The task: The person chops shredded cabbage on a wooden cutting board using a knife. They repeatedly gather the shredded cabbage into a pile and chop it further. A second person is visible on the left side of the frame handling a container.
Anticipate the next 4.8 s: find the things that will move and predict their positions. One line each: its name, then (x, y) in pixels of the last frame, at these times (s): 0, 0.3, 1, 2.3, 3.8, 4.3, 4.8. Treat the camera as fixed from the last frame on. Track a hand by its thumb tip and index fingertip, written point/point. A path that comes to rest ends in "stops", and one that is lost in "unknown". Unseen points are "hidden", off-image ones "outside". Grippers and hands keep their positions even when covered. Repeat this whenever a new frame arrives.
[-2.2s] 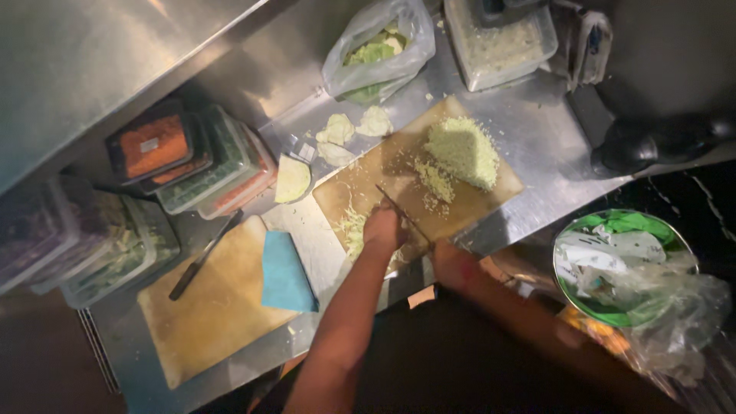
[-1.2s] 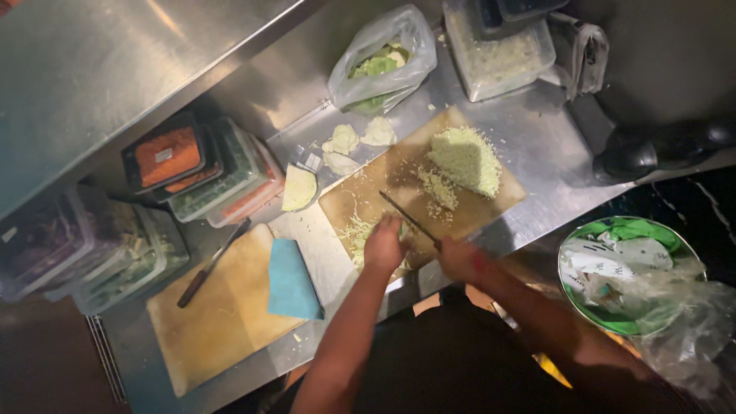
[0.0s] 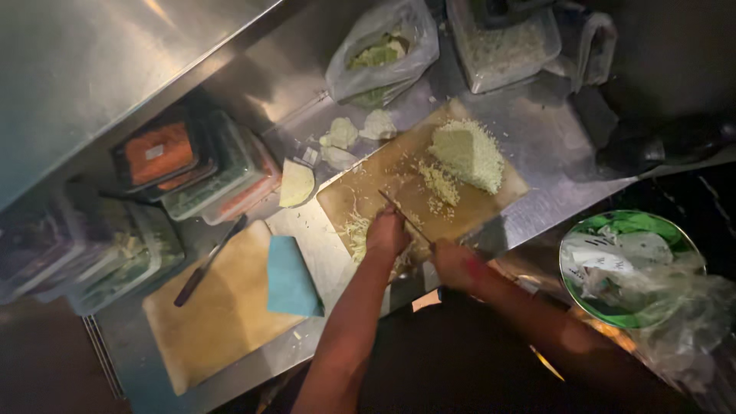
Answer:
left hand: (407, 233)/(402, 224) (407, 234)/(404, 222) (403, 240)/(397, 225) (406, 232)/(400, 217) (398, 235)/(394, 221) (396, 243)/(390, 225) (390, 235)/(392, 223)
right hand: (432, 262)/(440, 260) (431, 261)/(439, 255) (436, 258)/(436, 254) (434, 265)/(441, 261) (429, 262)/(435, 260) (422, 249)/(432, 243) (427, 258)/(434, 261)

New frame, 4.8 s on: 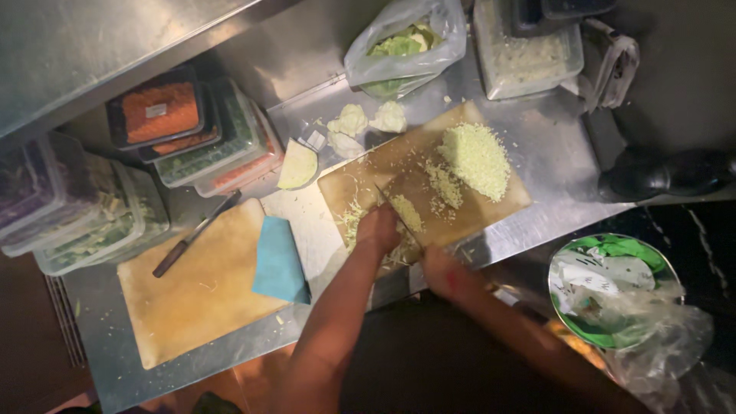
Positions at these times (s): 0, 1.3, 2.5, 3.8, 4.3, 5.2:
chef's knife: (403, 222) (404, 225) (434, 215) (425, 216) (418, 217) (412, 214)
bunch of shredded cabbage: (377, 237) (379, 230) (395, 226) (397, 232) (392, 232) (389, 230)
left hand: (393, 231)/(395, 219) (413, 251)/(388, 220) (420, 238)/(402, 212) stops
right hand: (426, 258)/(432, 262) (421, 263)/(430, 260) (455, 252)/(463, 249) (447, 253)/(451, 252) (442, 247)/(450, 247) (436, 255)/(440, 254)

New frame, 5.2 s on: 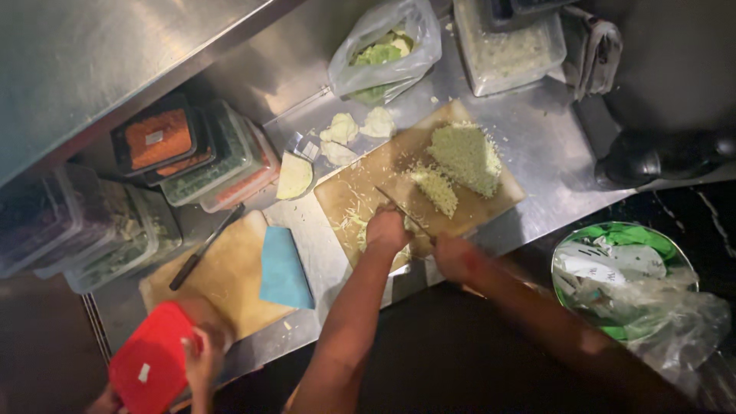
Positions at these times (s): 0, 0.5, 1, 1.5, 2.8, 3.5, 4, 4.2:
chef's knife: (411, 217) (414, 227) (407, 220) (409, 228) (408, 231) (410, 230) (438, 207) (433, 209)
left hand: (412, 239)/(401, 219) (413, 237)/(401, 221) (402, 236)/(396, 225) (412, 237)/(397, 219) (404, 239)/(395, 220) (411, 244)/(394, 223) (395, 203)/(391, 197) (393, 217)/(382, 205)
right hand: (436, 256)/(441, 256) (435, 259)/(446, 253) (435, 258)/(438, 252) (435, 253)/(436, 250) (433, 257)/(435, 256) (428, 260)/(437, 257) (455, 246)/(467, 242) (452, 247)/(461, 246)

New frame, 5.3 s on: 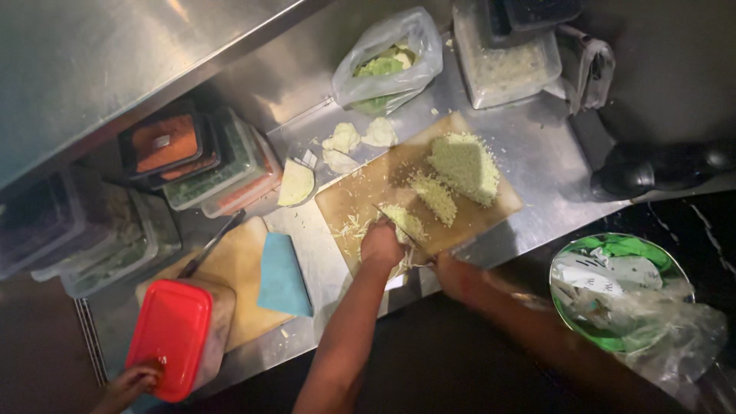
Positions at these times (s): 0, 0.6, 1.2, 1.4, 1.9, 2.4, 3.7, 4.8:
chef's knife: (411, 239) (398, 219) (424, 212) (421, 218) (417, 224) (406, 224) (406, 231) (423, 224)
left hand: (408, 249)/(392, 230) (405, 245)/(389, 227) (381, 231)/(390, 225) (377, 239)/(381, 231) (416, 261)/(380, 222) (409, 247)/(393, 231) (406, 248)/(393, 228) (410, 248)/(383, 216)
right hand: (431, 262)/(438, 261) (421, 246)/(425, 243) (442, 249)/(453, 246) (440, 250)/(452, 251) (436, 256)/(446, 254) (427, 254)/(440, 250) (434, 265)/(438, 263) (445, 256)/(456, 251)

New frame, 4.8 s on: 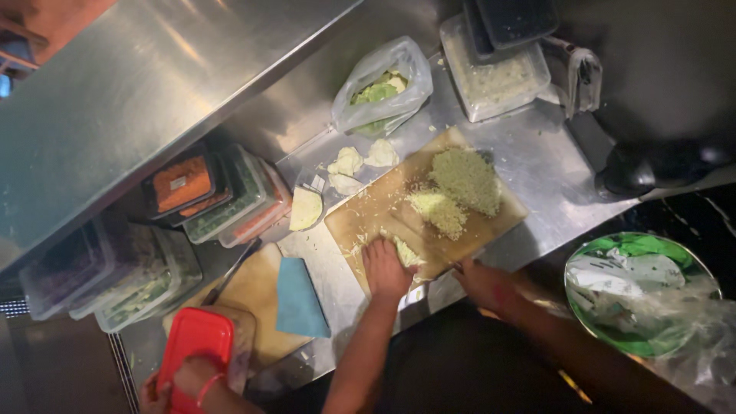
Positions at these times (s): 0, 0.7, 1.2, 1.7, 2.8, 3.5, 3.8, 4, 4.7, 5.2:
chef's knife: (428, 243) (459, 222) (512, 214) (472, 224) (425, 231) (416, 252) (418, 255) (414, 251) (412, 251) (438, 234)
bunch of shredded cabbage: (393, 255) (403, 259) (410, 261) (401, 261) (395, 257) (397, 264) stops
left hand: (417, 267)/(388, 238) (425, 269)/(411, 227) (413, 218)/(423, 205) (394, 226)/(396, 215) (413, 276)/(390, 237) (406, 264)/(399, 247) (408, 268)/(402, 248) (408, 267)/(401, 247) (412, 271)/(403, 246) (395, 238)/(397, 229)
right hand: (452, 273)/(462, 266) (484, 263)/(489, 254) (541, 264)/(549, 260) (501, 269)/(505, 267) (451, 267)/(461, 263) (442, 280)/(448, 276) (440, 282)/(448, 278) (433, 281)/(440, 275) (436, 285)/(447, 282) (458, 268)/(466, 267)

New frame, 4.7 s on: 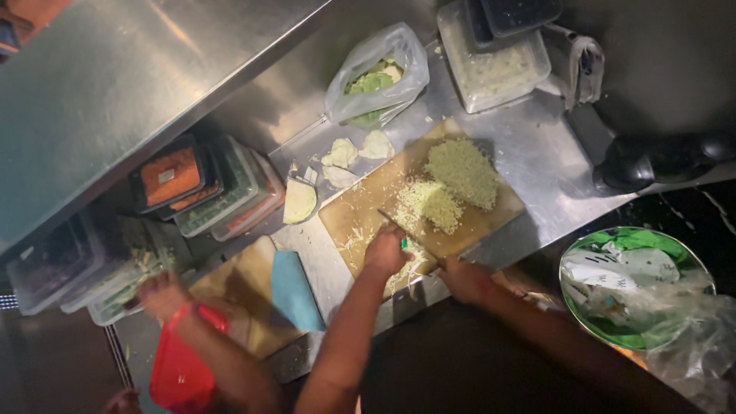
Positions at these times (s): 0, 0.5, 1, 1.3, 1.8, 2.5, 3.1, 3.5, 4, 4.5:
chef's knife: (414, 240) (440, 224) (404, 227) (410, 238) (411, 240) (407, 232) (405, 241) (410, 244) (404, 237) (401, 234)
left hand: (414, 260)/(405, 235) (397, 227)/(399, 218) (410, 248)/(400, 229) (408, 248)/(402, 233) (407, 249)/(401, 236) (415, 256)/(396, 237) (409, 255)/(399, 241) (406, 256)/(398, 243) (410, 257)/(402, 241) (408, 260)/(395, 241)
right hand: (438, 274)/(448, 271) (459, 258)/(468, 256) (433, 260)/(434, 258) (438, 263)/(446, 260) (437, 266)/(442, 265) (433, 260)/(443, 257) (437, 267)/(445, 266) (433, 271)/(442, 267) (432, 273)/(437, 270) (424, 265)/(434, 264)

